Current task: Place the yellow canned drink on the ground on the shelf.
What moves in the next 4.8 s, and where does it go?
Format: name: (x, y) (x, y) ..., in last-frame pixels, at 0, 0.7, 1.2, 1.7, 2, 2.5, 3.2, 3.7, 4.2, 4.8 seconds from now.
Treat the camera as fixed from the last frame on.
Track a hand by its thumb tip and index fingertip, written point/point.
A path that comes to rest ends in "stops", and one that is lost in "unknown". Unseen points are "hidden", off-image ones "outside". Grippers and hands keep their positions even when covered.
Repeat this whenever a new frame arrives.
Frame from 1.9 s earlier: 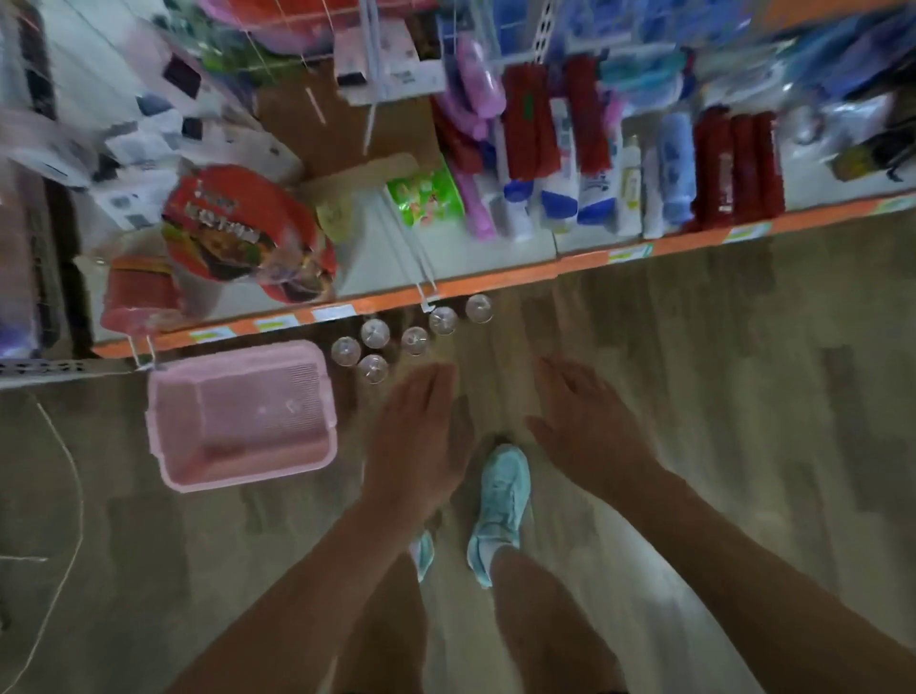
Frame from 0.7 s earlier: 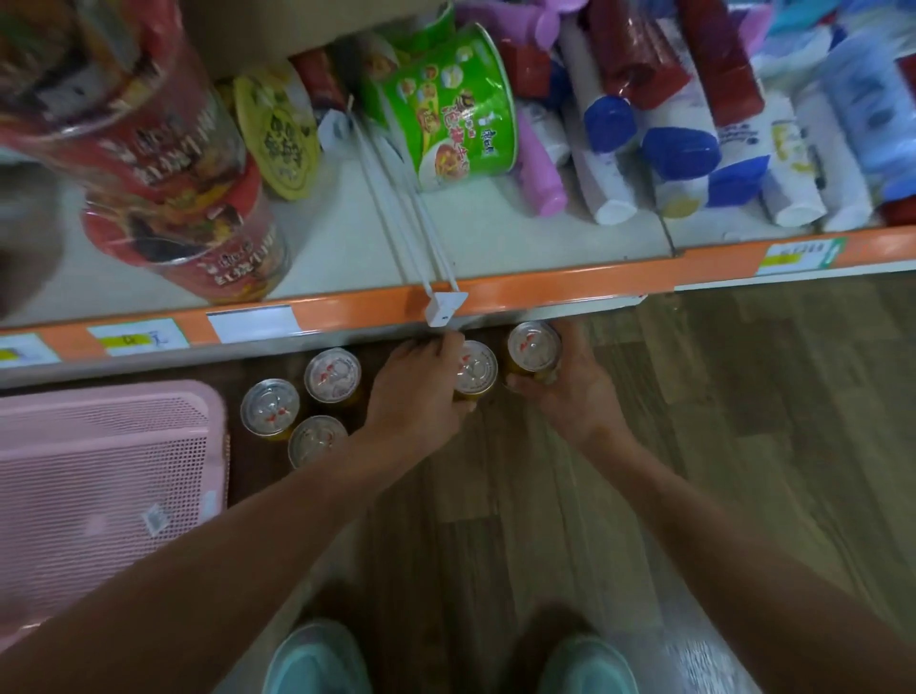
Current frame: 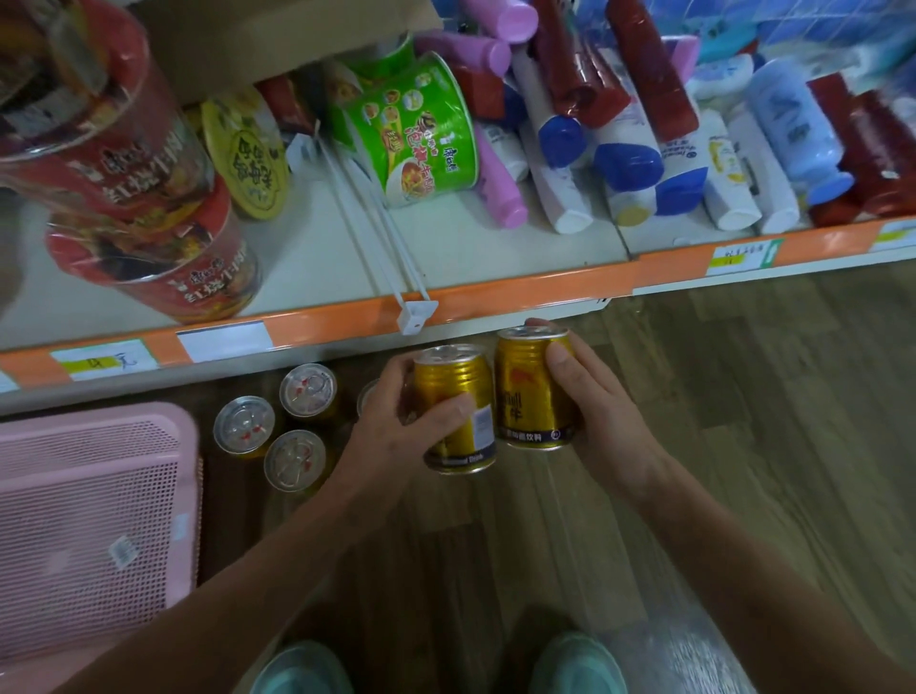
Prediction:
gold Red Bull can: (535, 388) (505, 410) (515, 393) (501, 400) (580, 363) hidden hidden hidden hidden hidden
gold Red Bull can: (457, 409) (421, 410) (431, 400) (409, 395) (356, 365) hidden hidden hidden hidden hidden
left hand: (470, 404)/(449, 352) (447, 391)/(430, 353) (442, 379)/(450, 364) (430, 368)/(417, 344) (385, 256)/(390, 281) unknown
right hand: (542, 347)/(522, 333) (485, 368)/(468, 370) (512, 333)/(470, 372) (488, 328)/(453, 372) (594, 142)/(474, 308) unknown

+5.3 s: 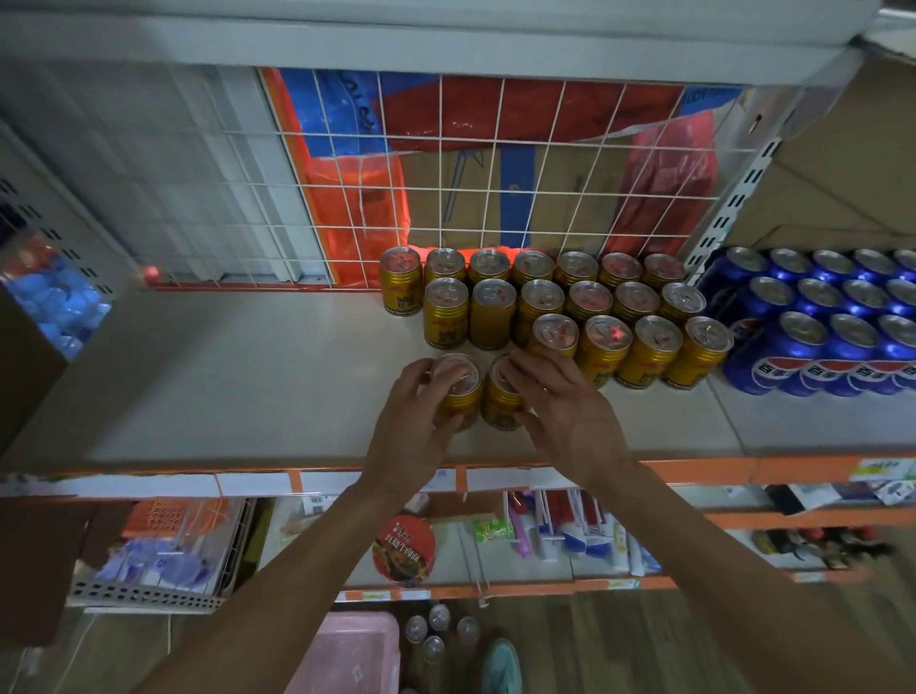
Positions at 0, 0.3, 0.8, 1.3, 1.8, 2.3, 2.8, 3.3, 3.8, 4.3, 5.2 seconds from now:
gold Red Bull can: (504, 392) (502, 385) (492, 361) (493, 352) stops
gold Red Bull can: (455, 389) (455, 381) (451, 354) stops
gold Red Bull can: (467, 631) (467, 631) (467, 631) (467, 631) (467, 631) (467, 631) (467, 631) (467, 631) (467, 631) (467, 631) (471, 651)
left hand: (453, 420)/(462, 367) (461, 410)/(465, 358) (444, 387)/(461, 333) (443, 381)/(459, 327) (455, 380)/(459, 327) (446, 391)/(454, 318) (432, 518)/(433, 463) (470, 678)/(458, 620) outside/(457, 661) (436, 682)/(440, 648) (449, 670)/(447, 635)
right hand: (524, 418)/(511, 367) (526, 406)/(504, 357) (522, 379)/(499, 331) (516, 372)/(497, 322) (518, 377)/(497, 323) (511, 379)/(495, 320) (497, 521)/(487, 460) (528, 674)/(517, 610) outside/(496, 662) (474, 683)/(481, 645) (462, 662)/(476, 636)

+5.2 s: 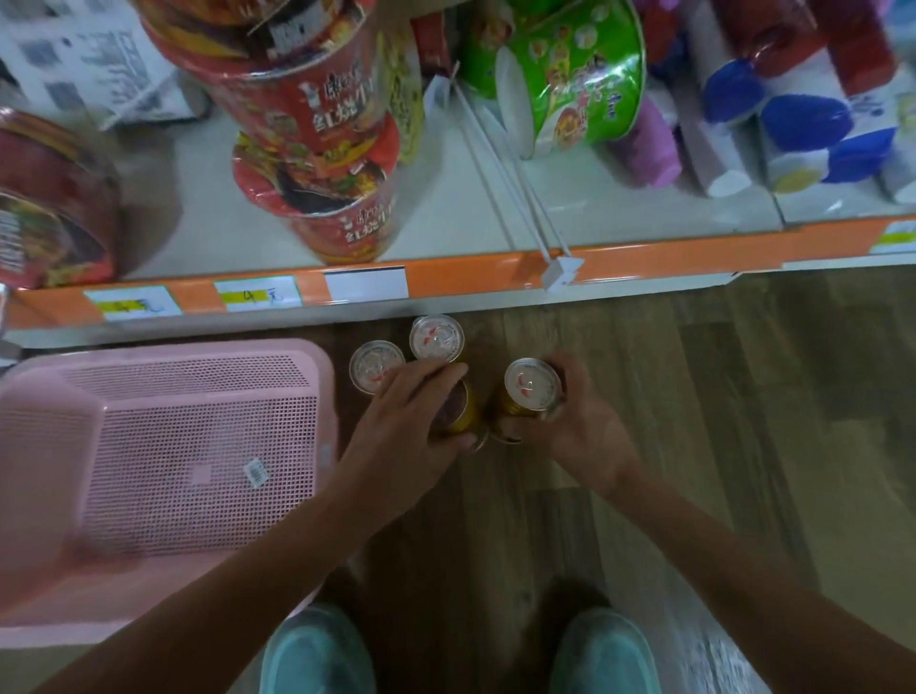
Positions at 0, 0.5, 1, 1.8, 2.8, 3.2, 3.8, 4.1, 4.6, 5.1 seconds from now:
gold Red Bull can: (525, 398) (538, 407) (546, 408) hidden hidden hidden hidden hidden hidden hidden
left hand: (468, 445)/(457, 367) (478, 382)/(463, 352) (453, 359)/(472, 364) unknown
right hand: (502, 427)/(535, 369) (537, 373)/(518, 365) (547, 361)/(509, 379) unknown

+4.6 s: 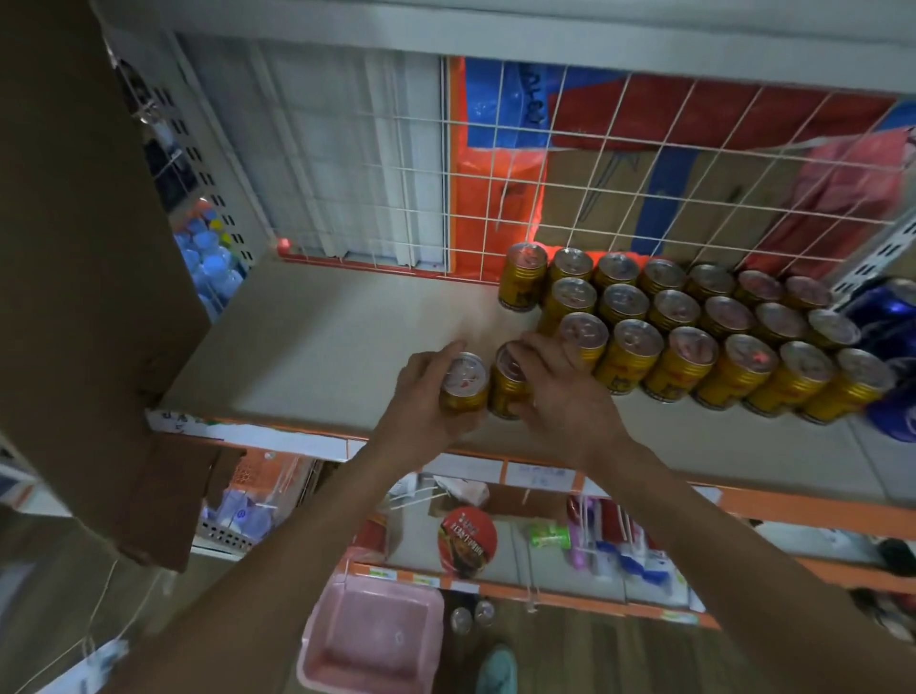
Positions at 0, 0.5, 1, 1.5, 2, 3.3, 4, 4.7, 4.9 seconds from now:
gold Red Bull can: (511, 381) (513, 344) (516, 316) (515, 304) (513, 298) (519, 299) (519, 299) hidden hidden
gold Red Bull can: (464, 385) (469, 380) (485, 361) (501, 343) (514, 342) (528, 341) (528, 341) hidden hidden
left hand: (478, 419)/(459, 347) (481, 411)/(459, 342) (501, 388)/(472, 324) (519, 369)/(485, 306) (539, 369)/(515, 314) (462, 490)/(456, 411) outside/(438, 647) (460, 677)/(463, 633) (458, 663)/(465, 624)
right hand: (525, 413)/(519, 353) (537, 363)/(520, 319) (544, 336)/(526, 294) (540, 331)/(522, 291) (553, 326)/(531, 281) (513, 480)/(528, 426) outside/(495, 664) (509, 687)/(516, 657) (502, 674)/(511, 644)

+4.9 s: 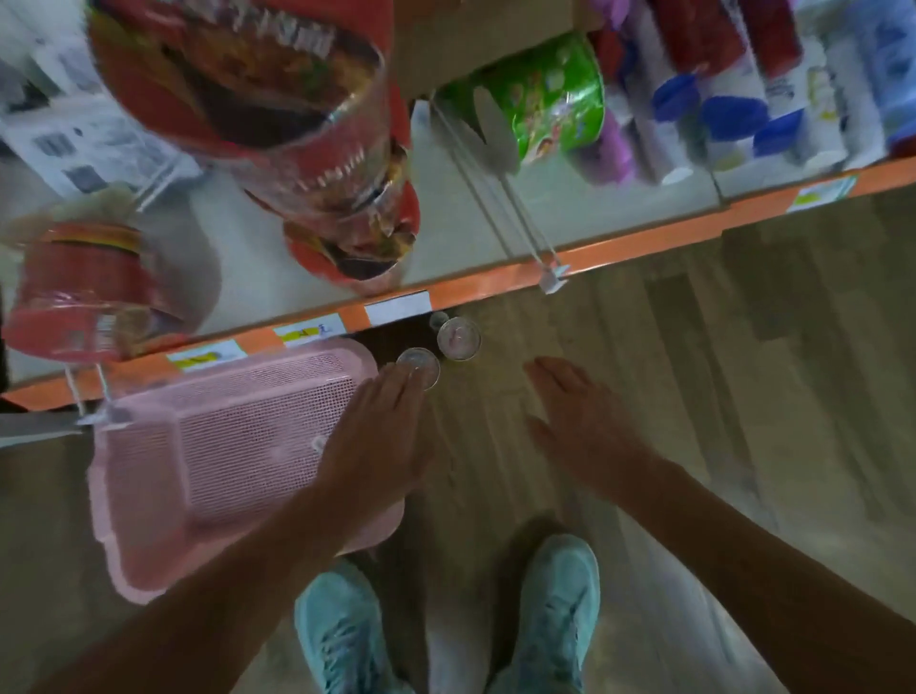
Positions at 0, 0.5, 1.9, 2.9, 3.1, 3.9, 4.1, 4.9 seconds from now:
gold Red Bull can: (458, 339) (453, 344) (461, 420) (452, 412) (453, 406) hidden hidden hidden
gold Red Bull can: (418, 369) (426, 370) (416, 408) (408, 403) (411, 401) hidden hidden hidden
left hand: (433, 441)/(421, 367) (428, 391)/(419, 338) (430, 412)/(419, 376) (425, 410)/(411, 363) (431, 406)/(414, 362) unknown
right hand: (529, 420)/(529, 363) (449, 373)/(463, 309) (466, 380)/(457, 362) (455, 409)/(452, 365) (452, 404)/(457, 359) unknown

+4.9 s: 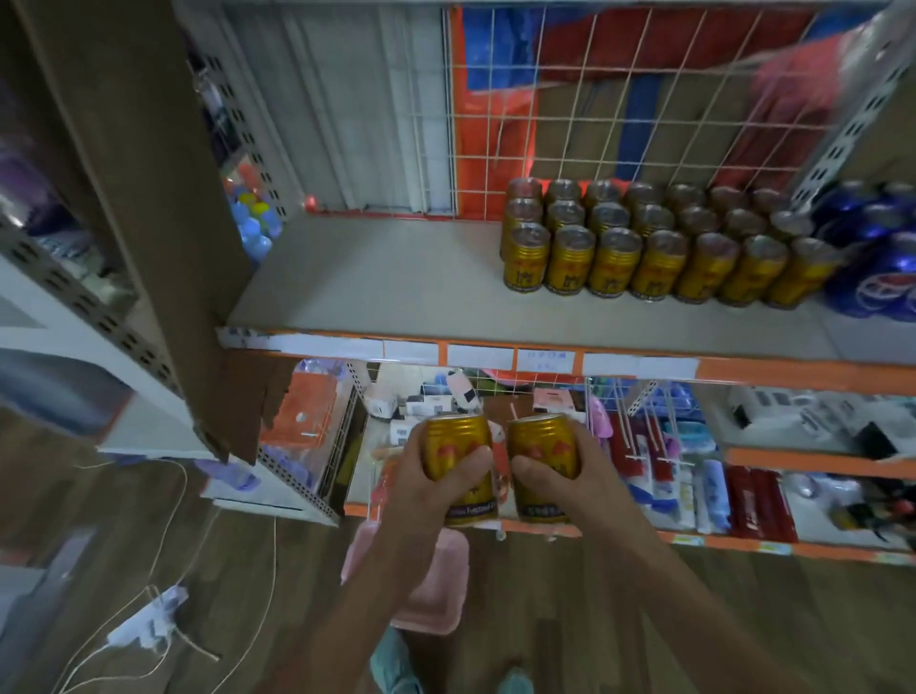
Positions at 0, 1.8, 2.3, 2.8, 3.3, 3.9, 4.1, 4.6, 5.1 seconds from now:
gold Red Bull can: (544, 467) (477, 280) (480, 250) (471, 229) (475, 207) (480, 194) stops
gold Red Bull can: (461, 469) (434, 275) (446, 268) (454, 258) (462, 240) (475, 225) stops
left hand: (494, 456)/(468, 416) (456, 296)/(434, 252) (465, 292)/(444, 248) (473, 278)/(447, 237) (483, 259)/(454, 222) (497, 236)/(470, 206) (503, 240)/(476, 201) (494, 252)/(472, 219) (497, 248)/(477, 211)
right hand: (515, 461)/(536, 413) (483, 303)/(476, 248) (500, 273)/(483, 232) (493, 243)/(479, 211) (493, 213)/(478, 188) (503, 205)/(476, 188) (513, 207)/(482, 185) (504, 203)/(486, 188) (509, 208)/(487, 187)

